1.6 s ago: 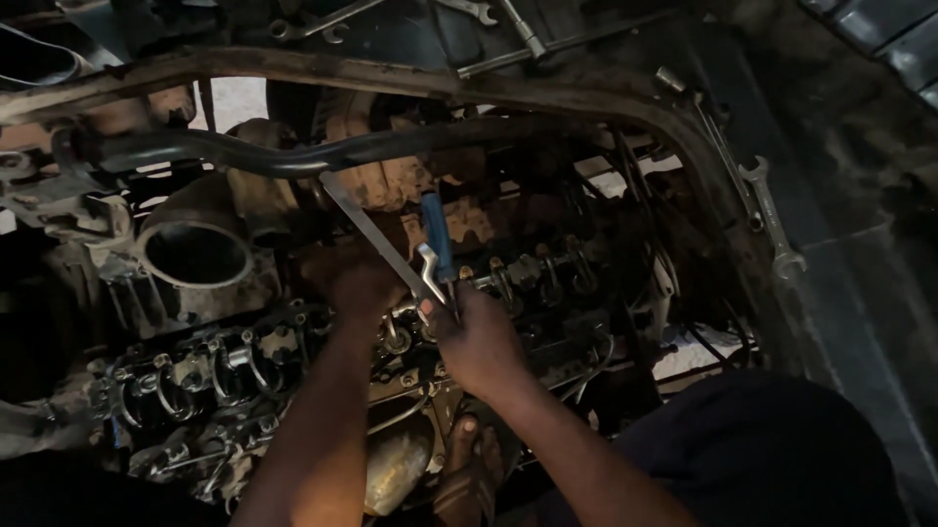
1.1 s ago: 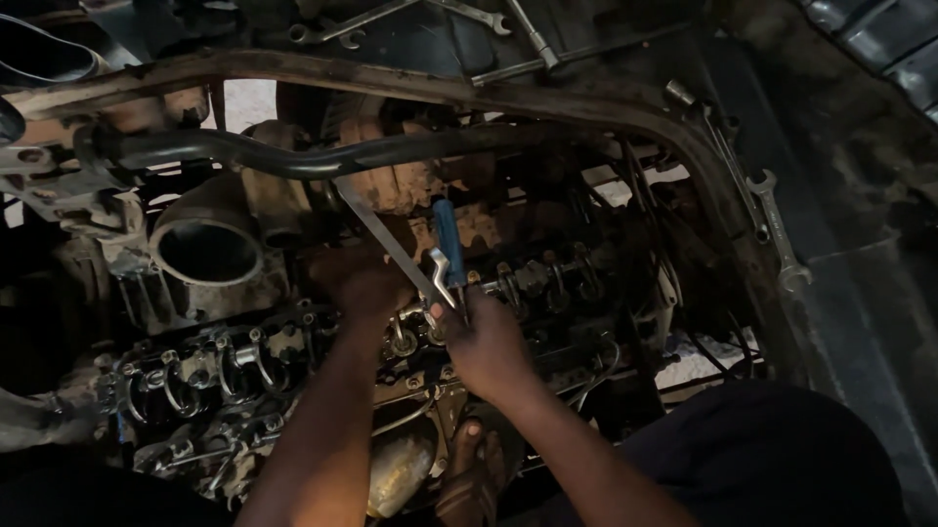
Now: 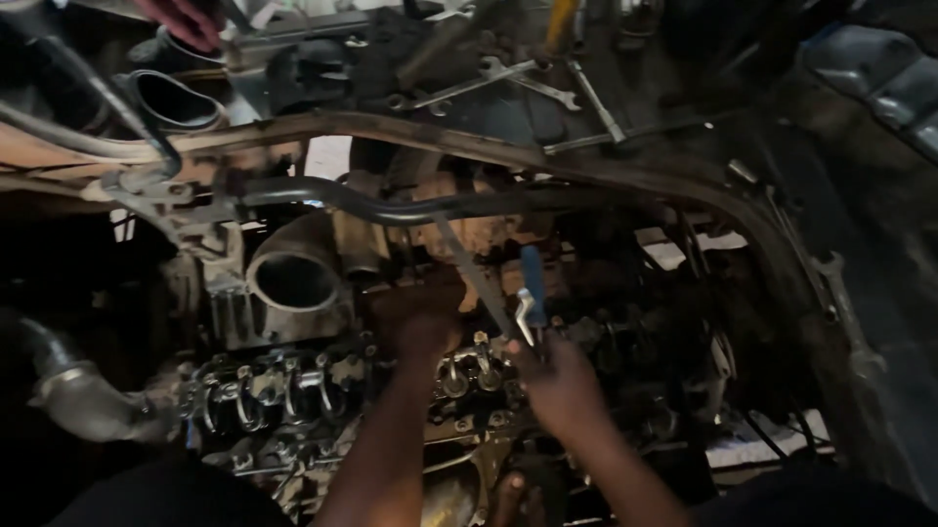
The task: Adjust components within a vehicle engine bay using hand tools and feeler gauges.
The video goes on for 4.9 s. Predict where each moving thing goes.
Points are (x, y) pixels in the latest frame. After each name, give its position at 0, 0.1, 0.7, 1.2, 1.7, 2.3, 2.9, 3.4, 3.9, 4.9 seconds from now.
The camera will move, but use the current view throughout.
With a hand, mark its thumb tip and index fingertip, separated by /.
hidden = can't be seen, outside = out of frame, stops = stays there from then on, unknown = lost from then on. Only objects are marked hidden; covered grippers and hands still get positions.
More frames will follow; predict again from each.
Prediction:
blue-handled screwdriver and ring spanner: (531, 307) (533, 307) (529, 307) (531, 309) (532, 309) (533, 311) (530, 310) (587, 291) (562, 291) (569, 280)
long steel feeler gauges: (481, 284) (483, 283) (479, 283) (481, 284) (482, 284) (481, 282) (478, 286) (541, 267) (512, 265) (529, 242)
left hand: (450, 329)/(444, 337) (455, 333)/(446, 333) (457, 339)/(452, 338) (458, 338)/(455, 337) (465, 337)/(460, 329) (497, 322)/(484, 318) (492, 311)/(485, 306) (521, 319)/(508, 313) (544, 322)/(534, 314) unknown
right hand: (512, 344)/(516, 357) (512, 344)/(517, 362) (510, 344)/(514, 358) (512, 343)/(514, 359) (516, 344)/(520, 359) (515, 345)/(515, 353) (512, 348)/(521, 365) (555, 328)/(563, 343) (541, 328)/(544, 342) (548, 315)/(551, 332)

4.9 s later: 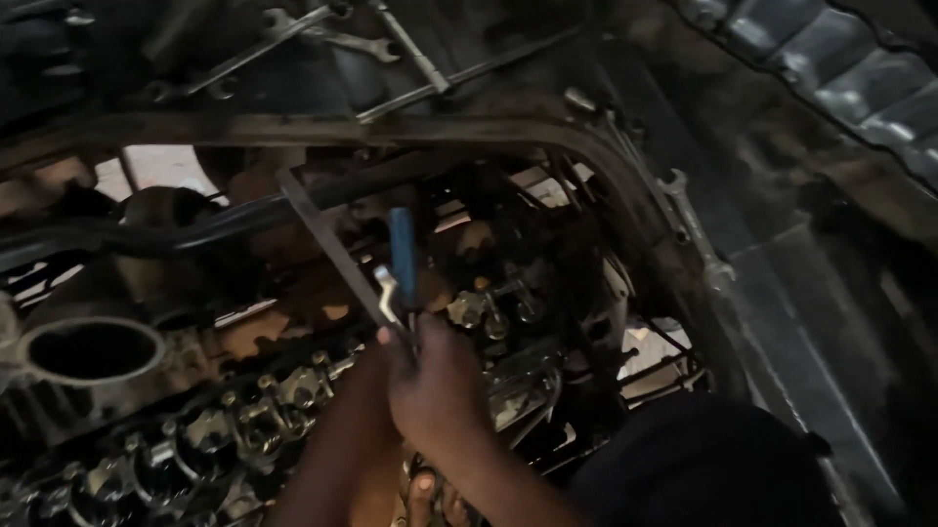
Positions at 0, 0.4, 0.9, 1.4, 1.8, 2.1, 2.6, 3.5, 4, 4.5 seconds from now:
blue-handled screwdriver and ring spanner: (399, 285) (422, 264) (475, 248) (458, 254) (464, 256) (482, 249) (458, 257) (339, 383) (474, 292) (457, 278)
long steel feeler gauges: (340, 258) (365, 217) (423, 186) (405, 194) (410, 194) (427, 167) (394, 226) (232, 495) (454, 436) (463, 456)
right hand: (383, 331)/(396, 345) (405, 312)/(409, 333) (451, 290)/(442, 303) (440, 293)/(435, 310) (445, 296)/(440, 296) (462, 286)/(455, 288) (426, 300)/(438, 306) (343, 446)/(352, 442) (454, 318)/(432, 339) (433, 316)/(424, 339)

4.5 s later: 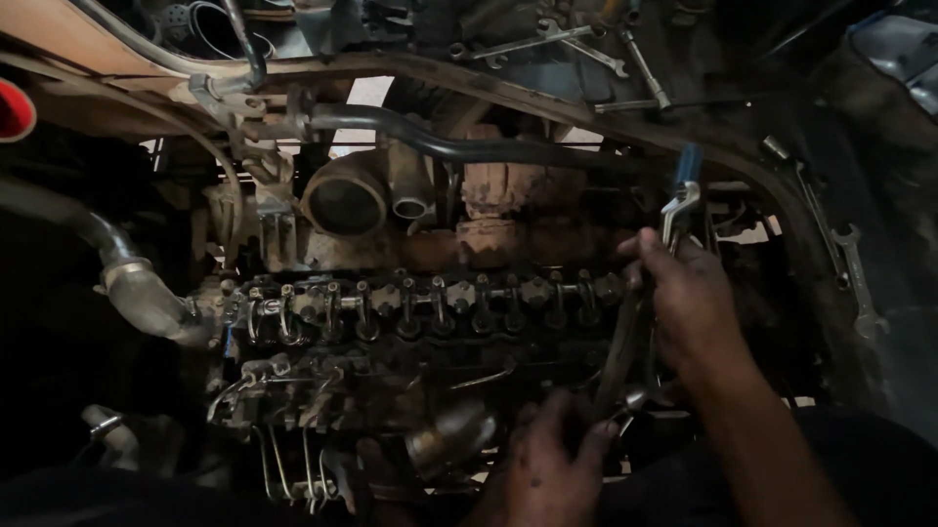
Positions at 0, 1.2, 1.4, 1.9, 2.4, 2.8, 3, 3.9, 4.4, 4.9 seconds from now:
blue-handled screwdriver and ring spanner: (680, 208) (647, 261) (645, 263) (634, 266) (629, 264) (620, 267) (622, 259) (706, 231) (739, 221) (726, 233)
long steel feeler gauges: (624, 346) (589, 360) (588, 354) (585, 355) (578, 352) (572, 352) (574, 346) (631, 347) (609, 346) (603, 368)
left hand: (607, 427)/(584, 418) (547, 399)/(550, 389) (546, 397)/(550, 386) (544, 397)/(549, 387) (542, 391)/(547, 386) (540, 389)/(535, 380) (540, 387)/(535, 374) (579, 493)/(573, 462) unknown
right hand: (646, 231)/(626, 250) (628, 283)/(611, 307) (624, 287)/(609, 308) (617, 291)/(603, 315) (612, 290)/(603, 319) (604, 292)/(597, 316) (605, 289)/(595, 309) (665, 271)/(667, 293) (695, 245)/(693, 259) (689, 260)/(691, 269)

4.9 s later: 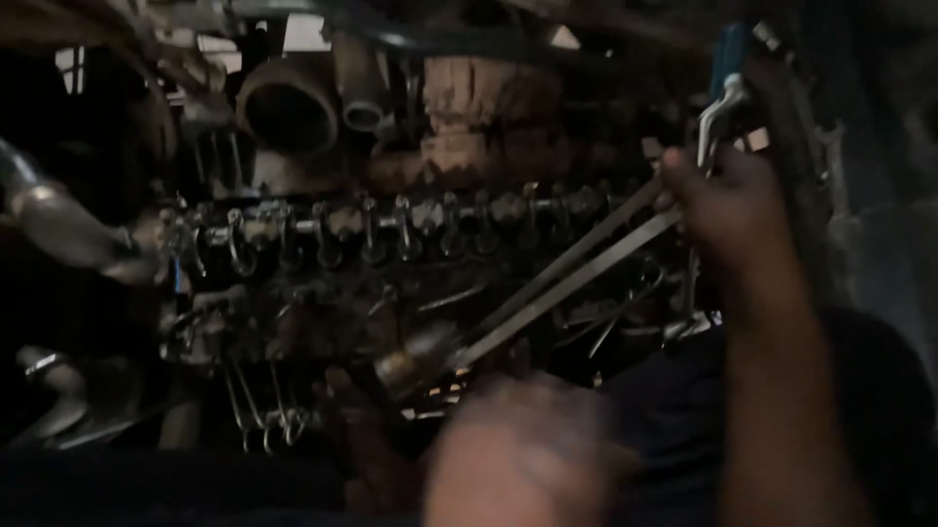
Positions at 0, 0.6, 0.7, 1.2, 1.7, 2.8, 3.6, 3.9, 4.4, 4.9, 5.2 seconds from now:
blue-handled screwdriver and ring spanner: (717, 114) (700, 114) (695, 112) (700, 108) (697, 106) (682, 115) (679, 119) stops
long steel feeler gauges: (575, 272) (621, 264) (618, 261) (612, 257) (603, 241) (595, 250) stops
left hand: outside/(546, 469) (570, 331)/(563, 318) (568, 333)/(565, 324) (563, 333)/(564, 331) (550, 326)/(558, 320) (554, 326)/(559, 316) (553, 324)/(557, 319) stops
right hand: (674, 148)/(674, 161) (660, 156)/(651, 176) (657, 155)/(652, 183) (668, 133)/(645, 177) (664, 136)/(642, 172) (634, 163)/(632, 172) (635, 167)/(628, 176) stops

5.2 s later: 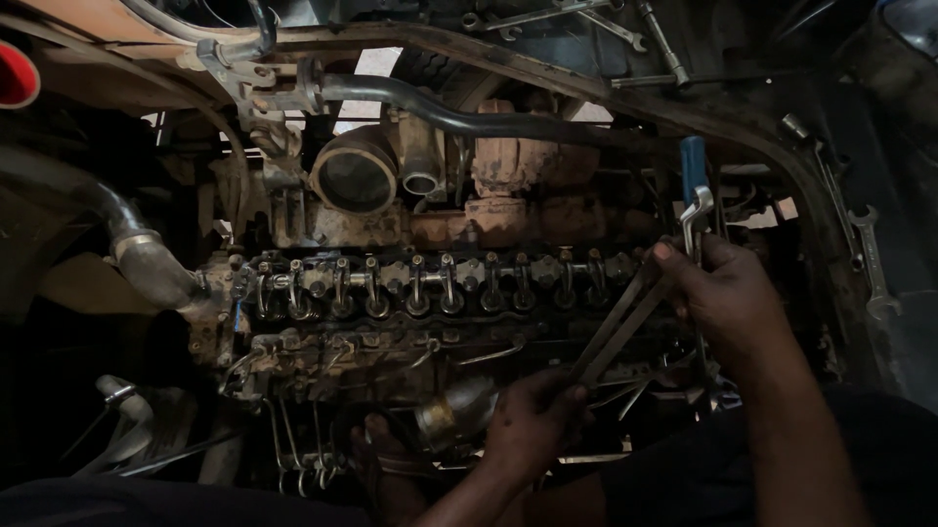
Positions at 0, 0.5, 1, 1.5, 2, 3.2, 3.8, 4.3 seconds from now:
blue-handled screwdriver and ring spanner: (693, 209) (691, 211) (689, 209) (689, 211) (685, 208) (620, 226) (691, 217) (638, 214)
long steel feeler gauges: (620, 321) (619, 322) (619, 322) (618, 323) (611, 320) (570, 287) (613, 274) (596, 244)
left hand: (580, 391)/(585, 388) (579, 390)/(584, 388) (579, 391)/(584, 385) (579, 390)/(583, 384) (566, 385)/(557, 371) (539, 339)/(536, 327) (550, 369)/(555, 369) (549, 377)/(544, 368)
right hand: (659, 250)/(657, 260) (657, 252)/(653, 259) (656, 250)/(652, 259) (656, 250)/(652, 260) (650, 249)/(645, 259) (576, 262)/(562, 273) (637, 237)/(619, 243) (597, 249)/(575, 258)

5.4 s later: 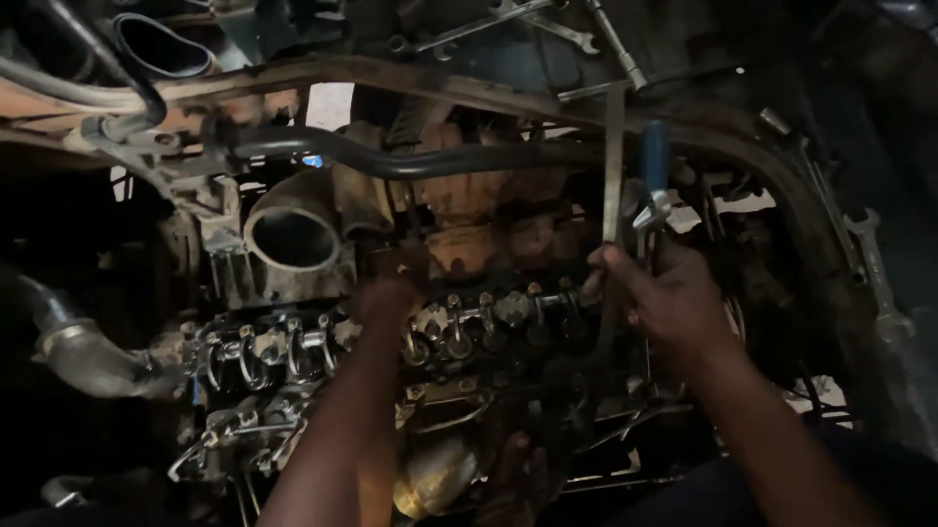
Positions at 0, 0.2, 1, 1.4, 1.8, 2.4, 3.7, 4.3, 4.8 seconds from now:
blue-handled screwdriver and ring spanner: (652, 209) (643, 208) (631, 216) (624, 216) (622, 217) (616, 221) (599, 225) (582, 234) (579, 236)
long steel feeler gauges: (611, 234) (602, 232) (594, 240) (588, 242) (587, 244) (582, 250) (568, 254) (556, 267) (554, 269)
left hand: (414, 290)/(395, 282) (414, 289)/(399, 278) (379, 312)/(371, 305) (378, 309)/(368, 305) (380, 311)/(368, 312) (377, 309)/(366, 310) (461, 358)/(447, 289) stops
right hand: (607, 247)/(593, 260) (600, 248)/(586, 258) (590, 255)/(579, 265) (586, 257)/(574, 267) (584, 257)/(573, 267) (581, 261)/(571, 273) (568, 269)/(560, 275) (556, 278)/(550, 285) (552, 280)/(548, 287)

